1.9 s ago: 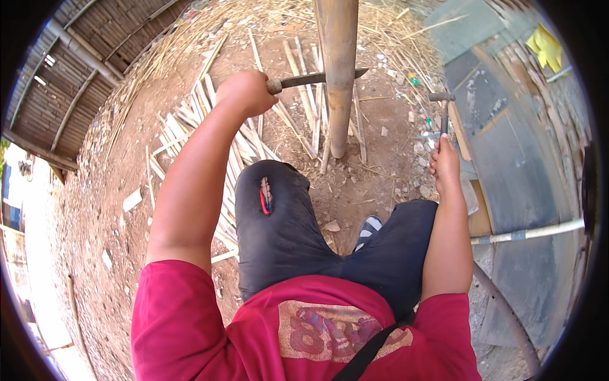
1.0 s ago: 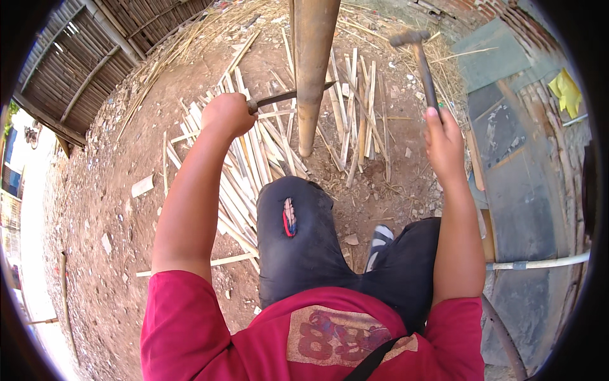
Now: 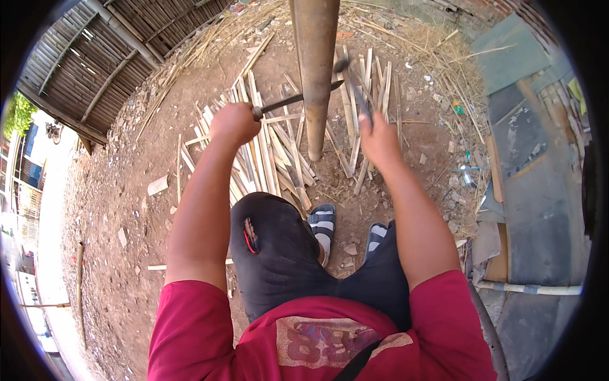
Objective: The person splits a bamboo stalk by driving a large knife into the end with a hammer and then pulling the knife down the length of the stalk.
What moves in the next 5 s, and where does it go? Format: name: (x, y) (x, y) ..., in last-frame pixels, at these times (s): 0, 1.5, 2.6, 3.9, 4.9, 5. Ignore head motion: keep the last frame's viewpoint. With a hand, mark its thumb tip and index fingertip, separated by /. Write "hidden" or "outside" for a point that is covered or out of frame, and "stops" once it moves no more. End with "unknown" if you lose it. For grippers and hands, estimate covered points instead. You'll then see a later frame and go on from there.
large knife: (287, 101) (293, 104) (294, 99) (300, 105) (297, 105) (295, 107)
hammer: (358, 93) (377, 81) (370, 91) (386, 73) (361, 103) (370, 77)
thick bamboo stalk: (316, 67) (324, 65) (326, 65) (331, 78) (323, 64) (319, 75)
left hand: (254, 122)/(250, 119) (271, 125)/(256, 123) (260, 118)/(257, 115) (261, 124)/(261, 122) (259, 122)/(258, 120) (256, 124)/(255, 124)
right hand: (363, 117)/(369, 126) (386, 106)/(390, 115) (380, 109)/(383, 122) (384, 104)/(383, 117) (368, 118)/(371, 132) (374, 105)/(373, 119)

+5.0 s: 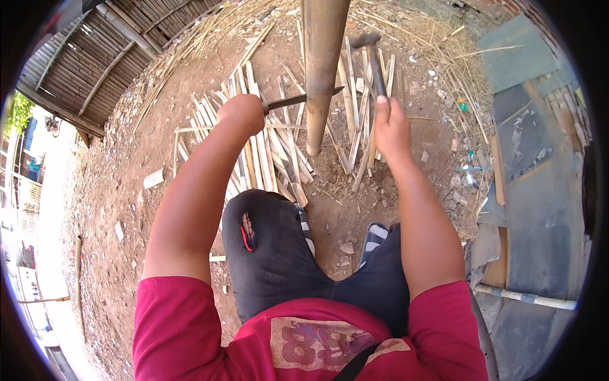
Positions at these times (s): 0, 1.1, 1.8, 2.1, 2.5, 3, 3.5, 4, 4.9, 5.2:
large knife: (295, 100) (283, 102) (291, 102) (283, 103) (288, 100) (294, 100) (294, 103) (307, 106) (294, 104) (296, 104)
hammer: (376, 70) (364, 73) (351, 98) (368, 69) (366, 74) (352, 105) (351, 89) (380, 78) (374, 80) (353, 94)
thick bamboo stalk: (322, 67) (306, 71) (310, 67) (306, 74) (314, 75) (318, 72) (320, 82) (339, 84) (318, 74) (321, 75)
left hand: (253, 117)/(253, 117) (247, 122)/(245, 121) (255, 119)/(251, 116) (250, 119)/(243, 119) (249, 119)/(248, 118) (255, 111)/(255, 109) (256, 118)/(254, 117) (266, 118)/(265, 117) (257, 117)/(255, 115) (258, 118)/(256, 116)
right hand: (379, 100)/(378, 115) (370, 99)/(368, 111) (357, 116)/(355, 135) (365, 97)/(360, 117) (361, 99)/(360, 117) (358, 117)/(359, 131) (356, 106)/(358, 124) (379, 97)/(378, 113) (375, 101)/(372, 116) (360, 109)/(361, 126)

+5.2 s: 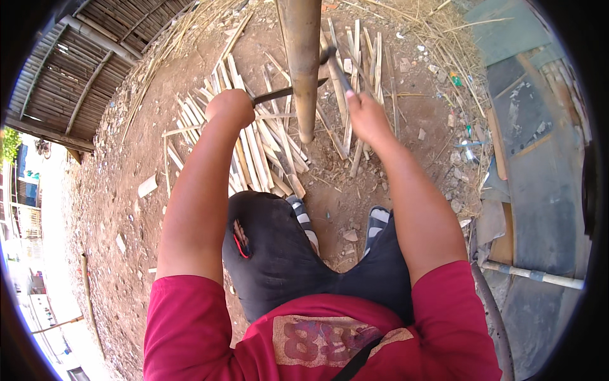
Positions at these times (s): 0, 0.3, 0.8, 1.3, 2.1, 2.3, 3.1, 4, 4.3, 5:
hammer: (341, 76) (347, 93) (349, 80) (349, 59) (347, 78) (364, 53) (364, 50) (340, 82) (354, 53) (336, 98)
thick bamboo stalk: (304, 60) (310, 56) (309, 60) (309, 64) (304, 61) (301, 67) (302, 69) (307, 70) (299, 73) (294, 69)
right hand: (350, 92)/(353, 109) (351, 103)/(357, 115) (354, 95)/(356, 109) (352, 80)/(355, 96) (351, 95)/(354, 111) (354, 80)/(353, 96) (353, 77)/(351, 94) (344, 99)/(348, 112) (356, 73)/(347, 89) (343, 109)/(343, 129)

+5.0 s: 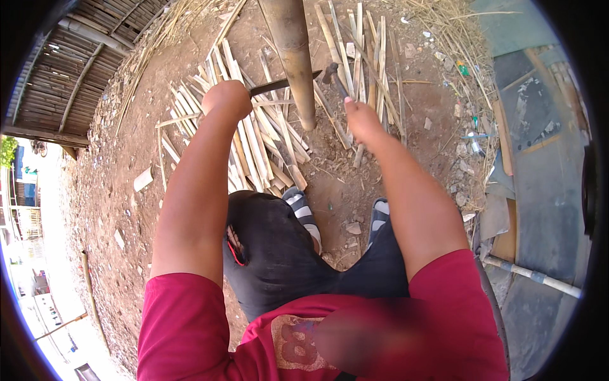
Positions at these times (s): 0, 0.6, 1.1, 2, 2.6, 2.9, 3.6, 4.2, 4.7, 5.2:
large knife: (277, 85) (279, 86) (294, 83) (284, 85) (285, 90) (285, 90) (280, 93) (284, 89) (279, 92) (271, 93)
hammer: (340, 86) (367, 52) (362, 45) (310, 96) (315, 67) (302, 83) (306, 95) (301, 81) (402, 40) (341, 78)
thick bamboo stalk: (294, 54) (303, 42) (331, 33) (316, 45) (314, 51) (313, 51) (311, 56) (309, 60) (303, 52) (287, 57)
left hand: (239, 100)/(236, 99) (249, 108)/(241, 101) (279, 101)/(261, 95) (268, 106)/(252, 102) (266, 112)/(254, 109) (265, 115)/(253, 112) (268, 117)/(254, 116) (270, 119)/(255, 119) (255, 119)/(249, 118) (245, 123)/(239, 123)
right hand: (347, 98)/(347, 118) (371, 65)/(366, 89) (368, 82)/(366, 95) (322, 107)/(328, 120) (326, 93)/(327, 112) (314, 105)/(323, 121) (313, 110)/(323, 123) (312, 109)/(323, 122) (417, 51)/(424, 79) (355, 82)/(361, 103)

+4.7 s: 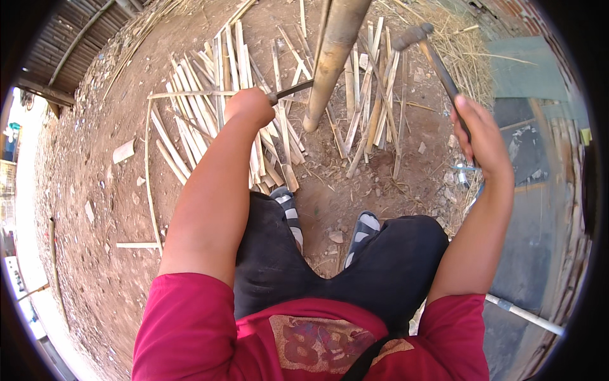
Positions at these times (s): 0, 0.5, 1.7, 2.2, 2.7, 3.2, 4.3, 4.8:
large knife: (297, 89) (288, 87) (297, 90) (294, 90) (290, 90) (284, 90) (285, 93) (281, 94)
hammer: (444, 78) (361, 89) (358, 89) (352, 76) (364, 54) (377, 49) (354, 61) (364, 42)
thick bamboo stalk: (332, 55) (313, 55) (328, 60) (325, 60) (317, 55) (308, 59) (309, 60) (300, 56)
left hand: (266, 110)/(259, 108) (254, 112)/(246, 111) (259, 110)/(253, 106) (258, 111)/(250, 110) (254, 113)/(246, 111) (249, 114)/(242, 111) stops
right hand: (456, 93)/(452, 119) (373, 97)/(373, 119) (368, 93)/(369, 107) (359, 88)/(361, 104) (366, 76)/(364, 92) (371, 73)/(370, 89) (358, 77)/(359, 93) (363, 70)/(362, 86)

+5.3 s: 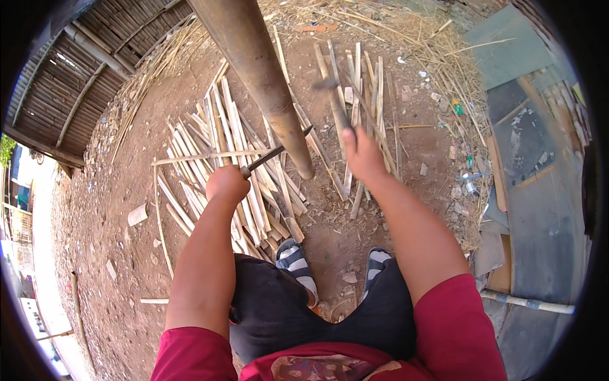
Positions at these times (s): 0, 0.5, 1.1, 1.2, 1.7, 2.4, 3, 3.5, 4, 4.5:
large knife: (270, 155) (274, 153) (276, 152) (271, 153) (275, 153) (271, 155) (272, 156) (270, 157) (270, 154) (329, 133)
hammer: (340, 110) (332, 144) (334, 124) (336, 99) (338, 112) (340, 97) (327, 123) (349, 92) (364, 123) (503, 162)
thick bamboo stalk: (261, 76) (247, 60) (274, 79) (272, 88) (280, 101) (277, 108) (283, 113) (281, 119) (269, 90) (362, 45)
left hand: (244, 183)/(239, 179) (244, 181)/(239, 178) (245, 179)/(240, 175) (241, 179)/(237, 175) (243, 179)/(237, 177) (242, 180)/(236, 177) (241, 180)/(235, 177) (240, 182)/(233, 180) (240, 177)/(235, 174) (293, 161)/(276, 147)
right hand: (343, 134)/(349, 148) (339, 150)/(348, 160) (342, 136)/(346, 149) (343, 125)/(346, 138) (341, 136)/(347, 148) (340, 127)/(343, 136) (337, 137)/(342, 150) (341, 125)/(345, 138) (378, 138)/(379, 159) (500, 176)/(484, 194)

